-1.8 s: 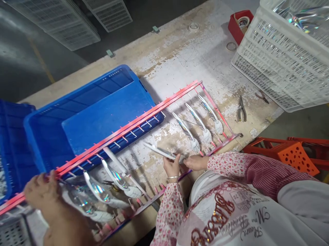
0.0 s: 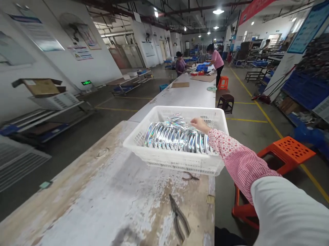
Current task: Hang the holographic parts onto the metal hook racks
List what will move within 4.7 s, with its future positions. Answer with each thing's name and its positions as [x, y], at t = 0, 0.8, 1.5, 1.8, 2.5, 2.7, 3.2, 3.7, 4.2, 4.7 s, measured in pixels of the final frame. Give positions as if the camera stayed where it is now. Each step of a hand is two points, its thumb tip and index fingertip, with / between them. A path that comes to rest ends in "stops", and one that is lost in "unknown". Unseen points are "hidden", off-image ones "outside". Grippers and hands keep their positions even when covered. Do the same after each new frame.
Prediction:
right hand: [192, 124]/[191, 123] [177, 127]/[176, 120] unknown

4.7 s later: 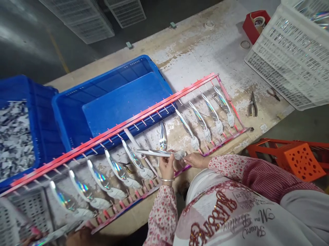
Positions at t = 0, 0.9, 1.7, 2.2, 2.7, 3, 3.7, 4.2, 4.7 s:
holographic part with white round base: [162, 154] hidden [172, 139] stops
holographic part with white round base: [163, 139] [163, 139] [157, 144] [134, 195] [147, 196] [148, 177] [156, 152] stops
right hand: [186, 162]/[186, 163] [169, 111]/[163, 101] [183, 165]/[179, 165] [173, 170]/[173, 170] [173, 170]/[173, 170] [175, 171]/[174, 171] [156, 116]/[152, 107] [158, 118]/[152, 108] [189, 148]/[185, 147]

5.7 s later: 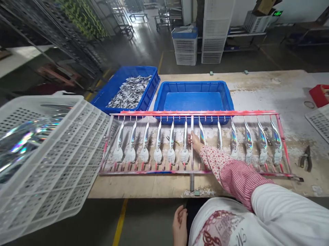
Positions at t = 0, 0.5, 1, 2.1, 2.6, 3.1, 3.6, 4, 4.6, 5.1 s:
long pink metal hook rack: [194, 142] [199, 139] [214, 156] [202, 144] stops
left hand: [186, 211]/[183, 207] [161, 207]/[161, 203] [174, 198]/[174, 195] [182, 177]/[177, 175] [205, 160]/[201, 152] [203, 145]/[205, 145] stops

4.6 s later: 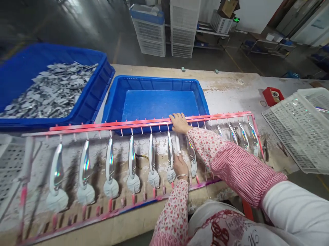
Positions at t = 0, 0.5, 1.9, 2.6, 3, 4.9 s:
right hand: [173, 126]/[170, 116] [167, 125]/[171, 120] [167, 125]/[169, 120] stops

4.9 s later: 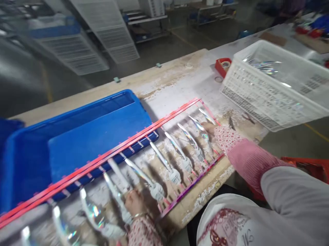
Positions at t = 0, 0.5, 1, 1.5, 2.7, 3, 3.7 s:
long pink metal hook rack: hidden [130, 189] [136, 187] [144, 179] [144, 175] [144, 177] [145, 178]
small L-shaped metal wrench: hidden [200, 121] [162, 152] [131, 189] [133, 187] stops

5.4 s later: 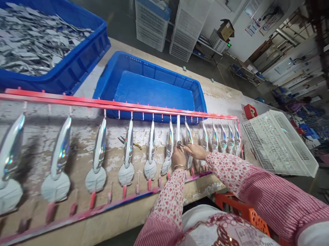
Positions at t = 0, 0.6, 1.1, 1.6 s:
long pink metal hook rack: [178, 144] [177, 144] [173, 144] [171, 148]
small L-shaped metal wrench: [181, 146] [180, 147] [235, 144] hidden
left hand: [178, 148]/[180, 148] [177, 148]/[178, 148] [181, 156]/[175, 149] [177, 203]/[171, 199]
right hand: [182, 148]/[187, 151] [181, 148]/[184, 153] [237, 141]/[232, 144] [246, 129]/[242, 129]

